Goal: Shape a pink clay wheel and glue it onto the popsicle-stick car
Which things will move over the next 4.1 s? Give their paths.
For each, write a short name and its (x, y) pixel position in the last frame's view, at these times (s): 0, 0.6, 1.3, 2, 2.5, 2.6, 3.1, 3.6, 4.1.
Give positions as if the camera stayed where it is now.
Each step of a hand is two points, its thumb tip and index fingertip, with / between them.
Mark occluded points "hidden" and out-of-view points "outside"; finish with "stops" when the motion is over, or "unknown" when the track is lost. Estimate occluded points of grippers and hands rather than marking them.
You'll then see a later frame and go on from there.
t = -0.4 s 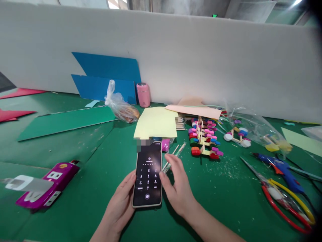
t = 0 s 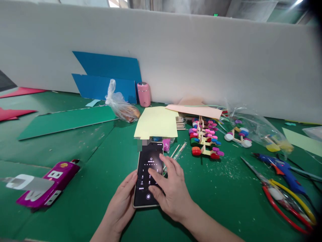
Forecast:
right hand: (151, 188)/(149, 171) (161, 181)/(156, 169) (161, 182)/(156, 170) (166, 184)/(160, 174) (167, 188)/(162, 178) (167, 189)/(162, 178) (162, 199)/(156, 190) (167, 205)/(160, 195) (164, 205)/(158, 190)

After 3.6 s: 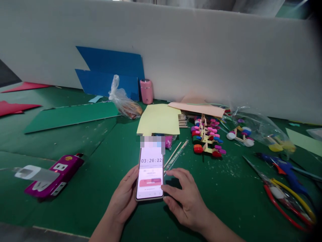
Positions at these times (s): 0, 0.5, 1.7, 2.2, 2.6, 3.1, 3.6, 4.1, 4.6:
right hand: (168, 199)/(162, 189) (165, 199)/(159, 184) (169, 174)/(164, 164) (168, 170)/(164, 159) (166, 167)/(163, 156) (165, 165)/(162, 155) (161, 167)/(158, 156) (166, 168)/(162, 158) (162, 172)/(158, 161)

